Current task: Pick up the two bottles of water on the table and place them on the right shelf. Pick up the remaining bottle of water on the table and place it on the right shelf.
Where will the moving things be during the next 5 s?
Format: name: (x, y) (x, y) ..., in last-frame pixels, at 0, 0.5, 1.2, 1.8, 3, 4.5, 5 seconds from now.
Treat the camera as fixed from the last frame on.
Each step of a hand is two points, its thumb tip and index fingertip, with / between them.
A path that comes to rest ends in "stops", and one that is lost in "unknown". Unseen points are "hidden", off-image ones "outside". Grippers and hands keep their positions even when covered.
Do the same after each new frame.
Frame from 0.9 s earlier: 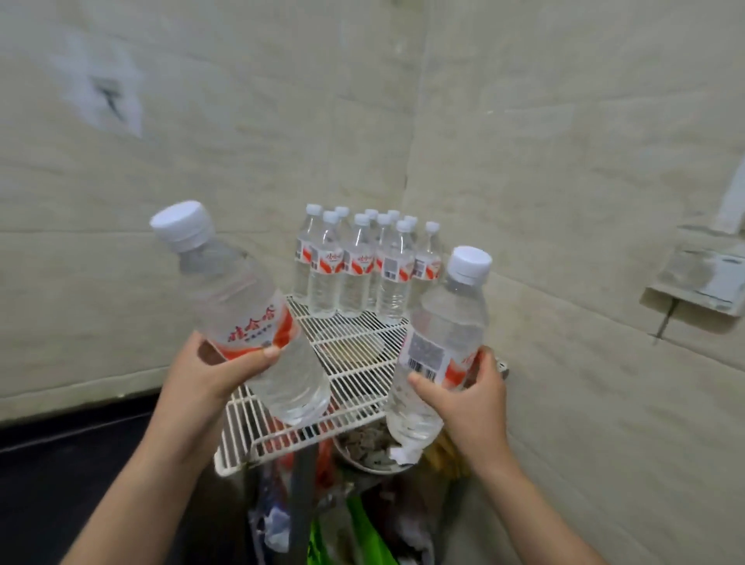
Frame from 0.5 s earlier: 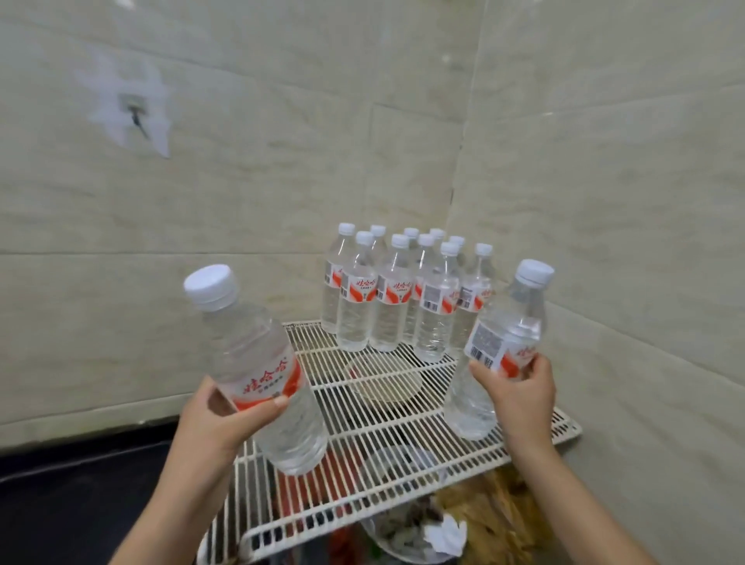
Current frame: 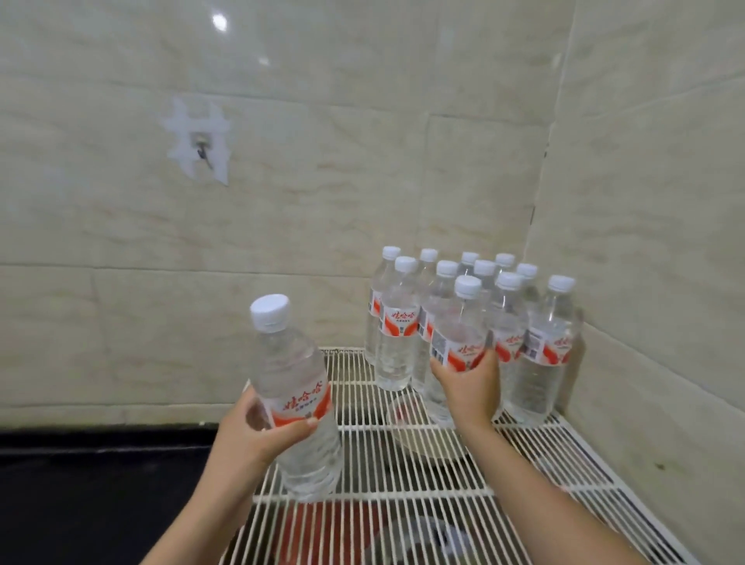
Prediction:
clear water bottle with red label: (294, 398) (396, 361) (409, 345) stops
left hand: (321, 424)/(306, 378) (415, 382)/(399, 360) (384, 393)/(351, 347) outside outside outside outside
right hand: (429, 354)/(469, 344) (429, 379)/(484, 346) (447, 371)/(466, 332) outside outside outside unknown

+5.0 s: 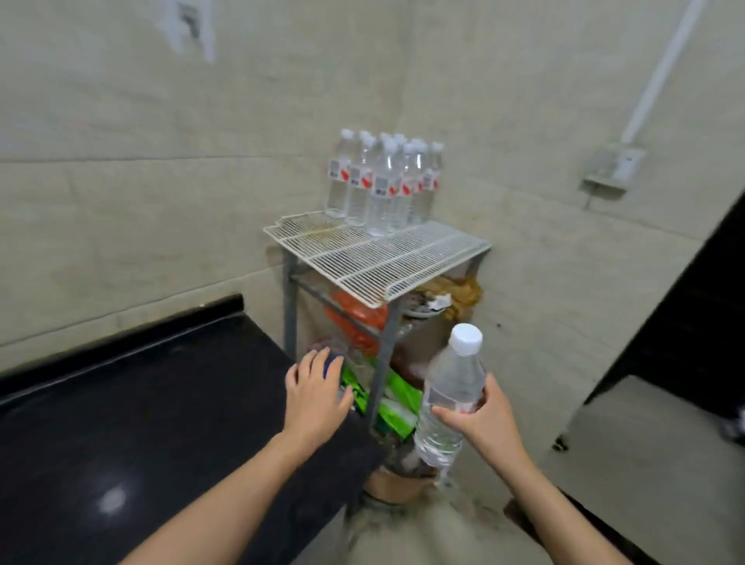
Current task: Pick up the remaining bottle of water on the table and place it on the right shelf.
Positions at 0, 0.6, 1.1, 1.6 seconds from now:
clear water bottle with red label: (449, 396) (585, 332) (517, 211) (452, 189)
left hand: (348, 399)/(337, 386) (474, 283)/(462, 251) (454, 284)/(448, 251) (461, 275)/(447, 247)
right hand: (425, 412)/(453, 375) (569, 334)/(590, 316) (507, 217)/(523, 202) (446, 187)/(456, 183)

